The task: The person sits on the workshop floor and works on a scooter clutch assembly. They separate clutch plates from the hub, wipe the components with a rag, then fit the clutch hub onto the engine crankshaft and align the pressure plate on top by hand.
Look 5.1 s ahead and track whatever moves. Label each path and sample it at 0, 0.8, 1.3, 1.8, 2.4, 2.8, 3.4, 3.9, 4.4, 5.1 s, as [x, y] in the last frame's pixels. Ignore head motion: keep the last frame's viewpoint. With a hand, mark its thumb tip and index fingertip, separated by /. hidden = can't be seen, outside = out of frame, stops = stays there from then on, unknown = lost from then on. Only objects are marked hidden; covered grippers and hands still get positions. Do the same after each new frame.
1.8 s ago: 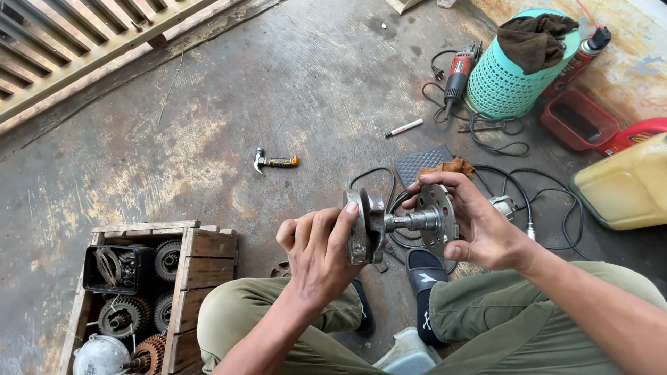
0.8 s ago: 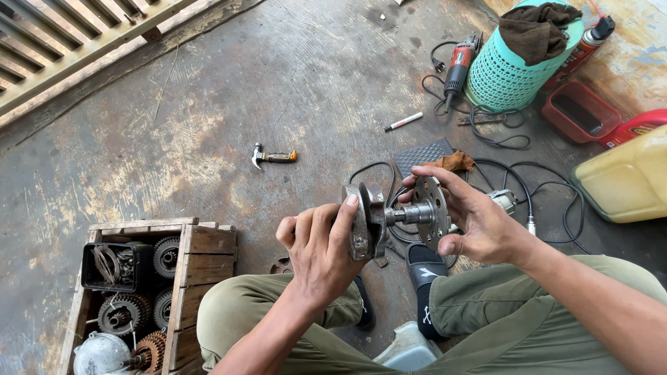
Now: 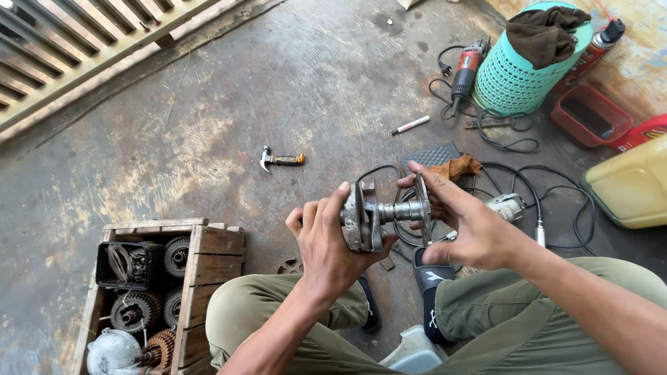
steel crankshaft with connecting rod: [363, 218] hidden hidden hidden [368, 224] [369, 224] [372, 223] [370, 223] [368, 221] [351, 232]
round perforated clutch plate with hub: [421, 210] [400, 224] [406, 218] [405, 225] [412, 199] [415, 199] [416, 199] [412, 197] [411, 196] [395, 225]
left hand: [392, 231]/[344, 179] [408, 258]/[370, 184] [423, 263]/[387, 205] [419, 265]/[380, 201] [402, 229]/[339, 198] [400, 227]/[340, 198] [402, 229]/[343, 200] [402, 228]/[342, 199] [401, 227]/[340, 197] [400, 249]/[338, 212]
right hand: [424, 269]/[412, 164] [381, 276]/[412, 170] [385, 256]/[411, 211] [388, 246]/[411, 208] [404, 220]/[418, 196] [408, 212]/[419, 199] [409, 209]/[420, 202] [406, 205]/[416, 205] [399, 210]/[410, 205] [395, 258]/[407, 213]

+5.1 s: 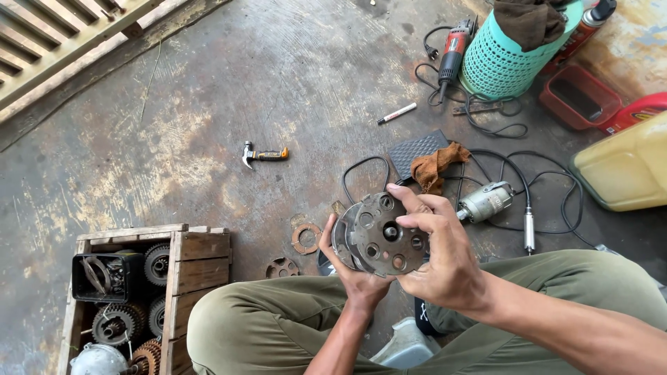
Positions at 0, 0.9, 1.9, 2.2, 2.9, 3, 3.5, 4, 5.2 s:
steel crankshaft with connecting rod: [345, 237] [348, 233] [351, 236] [350, 235] [369, 224] [369, 224] [365, 225] [362, 221] [356, 220]
round perforated clutch plate with hub: [390, 232] [389, 248] [394, 249] [393, 241] [413, 215] [413, 215] [411, 212] [407, 207] [442, 170]
left hand: [396, 254]/[331, 217] [399, 257]/[336, 218] [403, 253]/[338, 219] [399, 251]/[336, 217] [387, 239]/[348, 196] [387, 241]/[348, 195] [391, 242]/[346, 195] [391, 239]/[339, 193] [384, 226]/[324, 197]
right hand: [392, 266]/[402, 222] [388, 264]/[406, 243] [391, 264]/[404, 232] [383, 281]/[403, 221] [424, 256]/[408, 180] [424, 254]/[408, 181] [422, 251]/[405, 179] [417, 244]/[416, 201] [435, 182]/[440, 179]

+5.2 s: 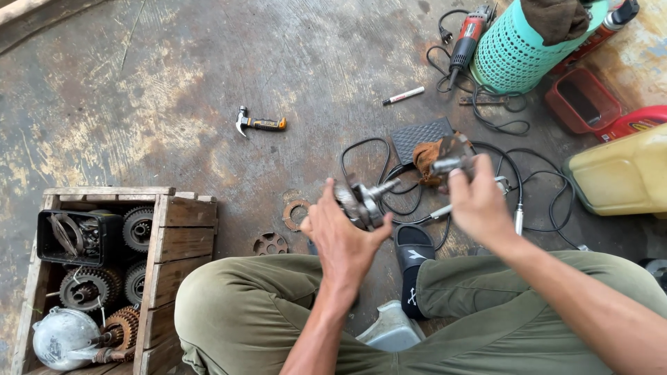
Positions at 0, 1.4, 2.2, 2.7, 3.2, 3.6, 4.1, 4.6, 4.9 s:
steel crankshaft with connecting rod: [360, 204] [344, 191] [337, 195] [349, 196] [325, 194] [321, 198] [318, 205] [319, 217] [318, 227]
round perforated clutch plate with hub: [454, 161] [454, 154] [444, 156] [431, 163] [407, 159] [394, 157] [374, 160] [373, 161] [378, 159]
left hand: [388, 214]/[328, 177] [367, 212]/[324, 163] [295, 199]/[325, 174] [351, 210]/[338, 184] [349, 219]/[304, 181] [332, 217]/[304, 181] [312, 217]/[297, 184] [269, 223]/[307, 190] [268, 229]/[308, 195]
right hand: [446, 173]/[449, 170] [468, 156]/[445, 145] [456, 152]/[446, 148] [443, 165]/[425, 154] [419, 159]/[403, 150] [405, 156]/[390, 149] [384, 157]/[367, 152] [383, 159]/[366, 156] [389, 157]/[373, 151]

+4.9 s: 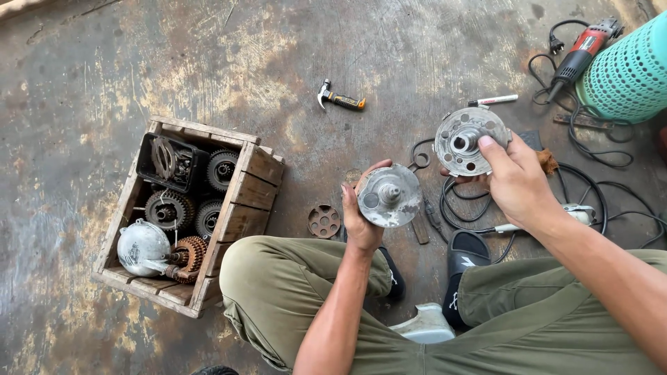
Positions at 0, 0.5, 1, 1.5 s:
steel crankshaft with connecting rod: [390, 195] [396, 206] [403, 211] [416, 217]
round perforated clutch plate with hub: [471, 142] [478, 140] [487, 136] [471, 151]
left hand: [343, 185]/[387, 163] [350, 193]/[397, 167] [356, 195]/[405, 170] [381, 240]/[412, 171]
right hand: [485, 142]/[467, 133] [488, 148]/[477, 128] [494, 147]/[487, 122] [475, 155]/[469, 144]

